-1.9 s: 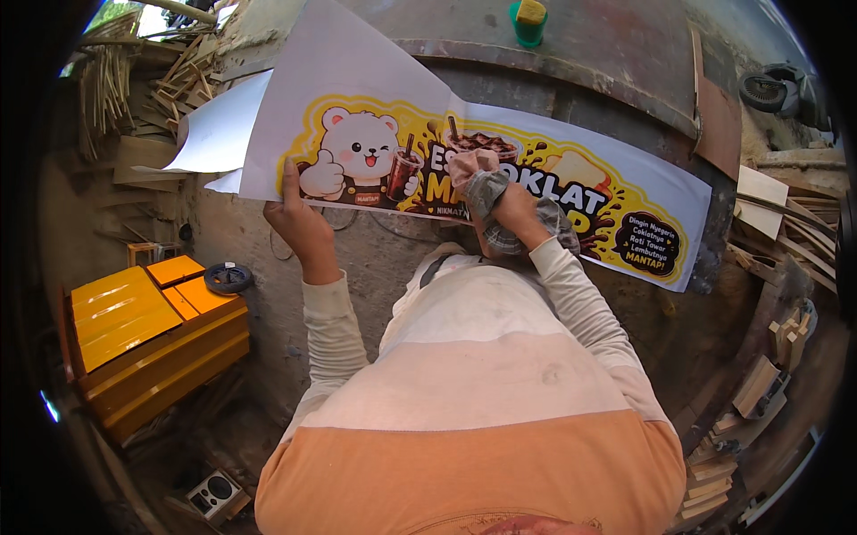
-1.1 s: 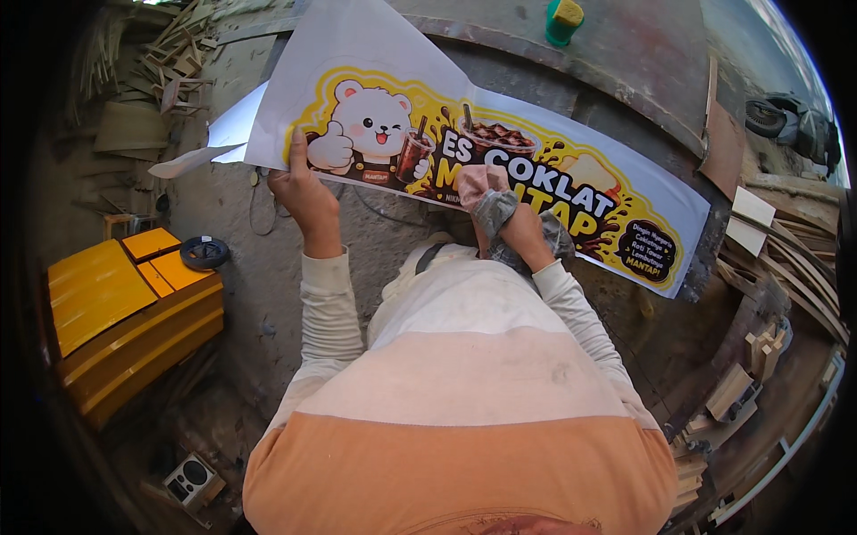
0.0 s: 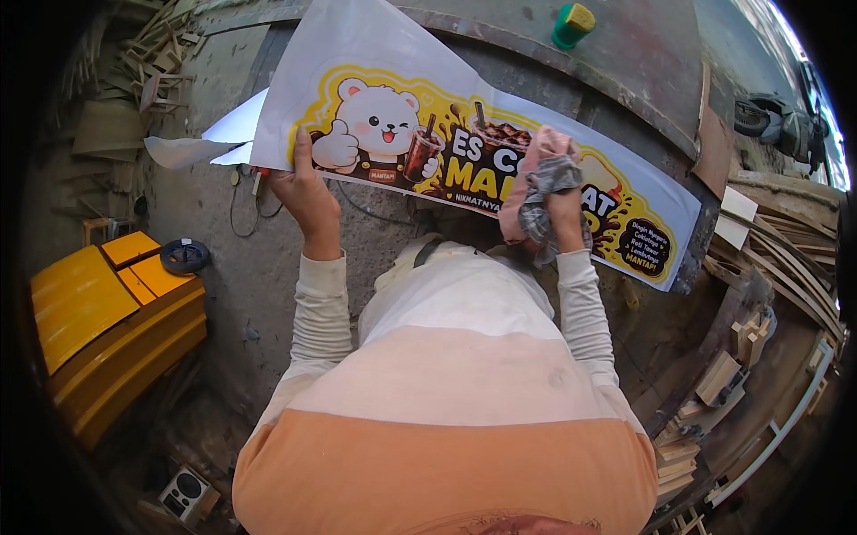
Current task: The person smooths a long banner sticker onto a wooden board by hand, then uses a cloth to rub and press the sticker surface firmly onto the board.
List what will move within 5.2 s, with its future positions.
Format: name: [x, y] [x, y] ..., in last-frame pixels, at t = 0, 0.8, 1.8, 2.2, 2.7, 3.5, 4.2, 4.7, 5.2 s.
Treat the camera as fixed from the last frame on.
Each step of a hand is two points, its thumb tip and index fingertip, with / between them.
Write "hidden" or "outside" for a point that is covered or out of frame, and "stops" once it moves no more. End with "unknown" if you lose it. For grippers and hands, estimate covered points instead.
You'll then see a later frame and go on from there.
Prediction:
printed bear banner sticker: [482, 156] [469, 155] [473, 154] [473, 148] [470, 150] [440, 141] [434, 138] stops
pink and grey cloth: [544, 185] [499, 176] [558, 193] [521, 161] [510, 162] [491, 163] [484, 170] [470, 147] [467, 147]
left hand: [302, 132]/[303, 123] [305, 136]/[307, 129] [305, 136]/[312, 129] [305, 136]/[311, 129] [304, 138]/[312, 130] [318, 144]/[323, 130] [331, 150]/[335, 139] [304, 150]/[326, 139] [276, 134]/[293, 122]
right hand: [540, 177]/[549, 158] [497, 176]/[505, 164] [551, 191]/[566, 169] [524, 119]/[530, 111] [507, 142]/[510, 128] [487, 155]/[494, 141] [476, 159]/[486, 142] [462, 143]/[470, 133] [461, 141]/[469, 129]

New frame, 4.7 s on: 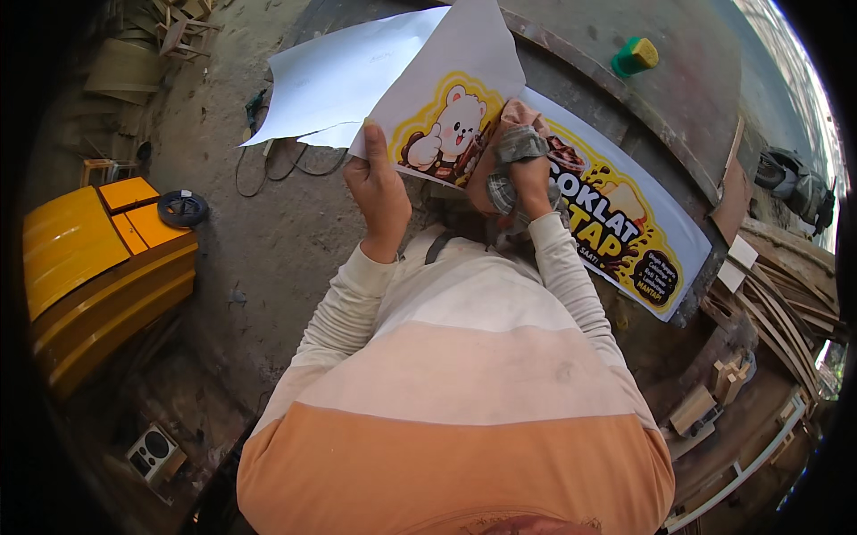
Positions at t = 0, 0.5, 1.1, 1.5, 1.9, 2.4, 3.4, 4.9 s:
printed bear banner sticker: [509, 150] [506, 146] [518, 144] [524, 146] [551, 183] [571, 218] [572, 212] [532, 166]
white backing paper sheet: [341, 80] [333, 75] [354, 29] [358, 1] outside [604, 13] outside [385, 76]
left hand: [373, 130]/[394, 123] [340, 104]/[358, 95] [300, 67]/[341, 44] [296, 44]/[344, 11] outside unknown
right hand: [509, 149]/[517, 140] [508, 147]/[516, 136] [508, 146]/[512, 130] [504, 155]/[511, 127] [560, 147]/[588, 126] [596, 177]/[587, 173] [564, 105]/[555, 111] [519, 72]/[514, 79]

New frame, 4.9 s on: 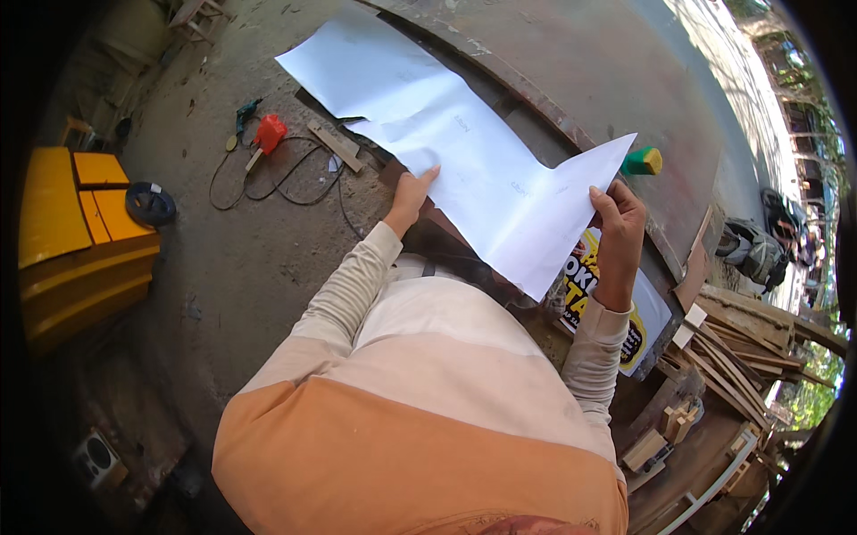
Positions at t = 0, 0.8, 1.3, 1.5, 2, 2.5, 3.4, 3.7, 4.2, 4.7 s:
printed bear banner sticker: [568, 254] [583, 262] [586, 266] [583, 267] [577, 265] [575, 265] [574, 262] [575, 259] [566, 249] [572, 249]
pink and grey cloth: [536, 308] [536, 308] [536, 308] [536, 308] [536, 308] [536, 308] [526, 232] [538, 239] [551, 242] [523, 220]
white backing paper sheet: [435, 134] [507, 113] [498, 109] [482, 107] [464, 99] [459, 115] [451, 118] stops
left hand: [439, 166]/[434, 173] [498, 142]/[505, 137] [497, 161]/[491, 143] [482, 164]/[478, 148] [458, 148]/[452, 129] [471, 151]/[460, 126] [466, 154]/[454, 132] stops
right hand: [593, 188]/[585, 190] [518, 137]/[509, 145] [482, 158]/[477, 141] [475, 166]/[475, 135] [459, 173]/[467, 129] [508, 167]/[522, 149] [507, 233]/[535, 233] [522, 236]/[549, 235] [536, 234]/[553, 231] [508, 221]/[528, 216]

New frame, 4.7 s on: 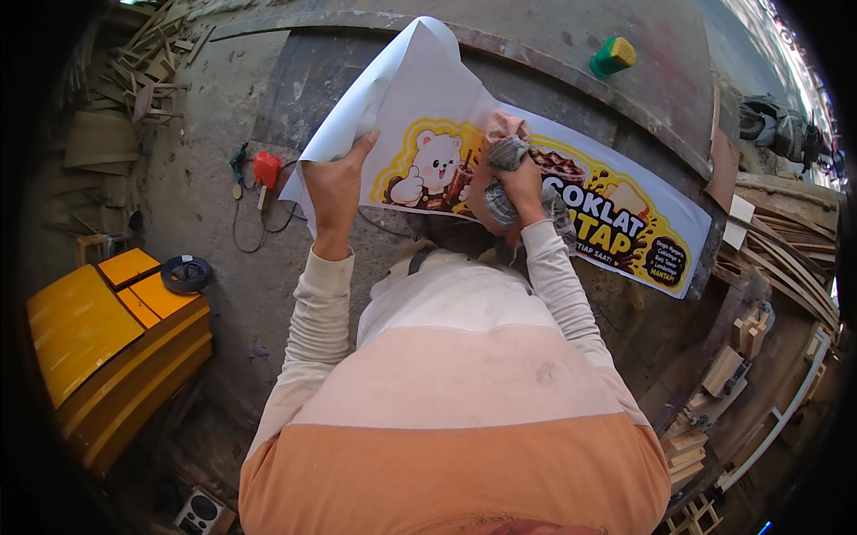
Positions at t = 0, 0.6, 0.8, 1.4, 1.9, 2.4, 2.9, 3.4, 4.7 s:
printed bear banner sticker: [541, 186] [529, 182] [533, 179] [534, 181] [515, 179] [512, 180] [519, 177] [517, 173] [536, 191]
pink and grey cloth: [501, 167] [485, 185] [491, 184] [489, 160] [535, 187] [463, 165] [463, 161] [459, 153] [487, 210]
white backing paper sheet: [351, 107] [348, 111] [352, 121] [346, 121] [352, 118] [339, 129] [340, 137] [340, 133] [422, 32]
left hand: [375, 135]/[362, 124] [373, 137]/[361, 124] [378, 139]/[365, 128] [374, 137]/[360, 129] [379, 136]/[365, 130] [368, 132]/[355, 126] [371, 136]/[359, 131] [373, 139]/[362, 132] [373, 62]/[381, 43]
right hand: [493, 172]/[514, 159] [474, 195]/[493, 184] [486, 190]/[504, 177] [477, 160]/[496, 150] [522, 191]/[539, 182] [454, 175]/[472, 164] [457, 165]/[476, 155] [454, 155]/[473, 146] [500, 145]/[490, 152]

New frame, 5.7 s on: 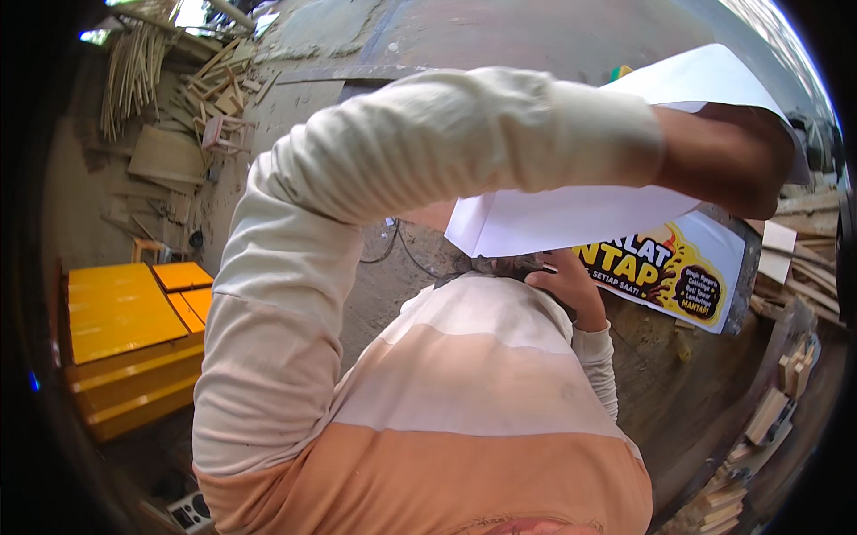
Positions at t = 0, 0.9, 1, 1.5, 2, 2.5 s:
printed bear banner sticker: [589, 251] [722, 257] [725, 256] [560, 259] [569, 222] [558, 221]
white backing paper sheet: [656, 114] [688, 218] [675, 243] [647, 227] [731, 329] [747, 404]
left hand: [756, 187]/[762, 177] [705, 329]/[704, 315] [659, 279]/[655, 261] [501, 196]/[494, 187] [435, 161]/[429, 162] [403, 172]/[397, 165]
right hand: [526, 278]/[531, 240] [682, 296]/[678, 283] [684, 288]/[677, 278] [706, 286]/[695, 279] [762, 419]/[758, 411] [663, 321]/[658, 321]

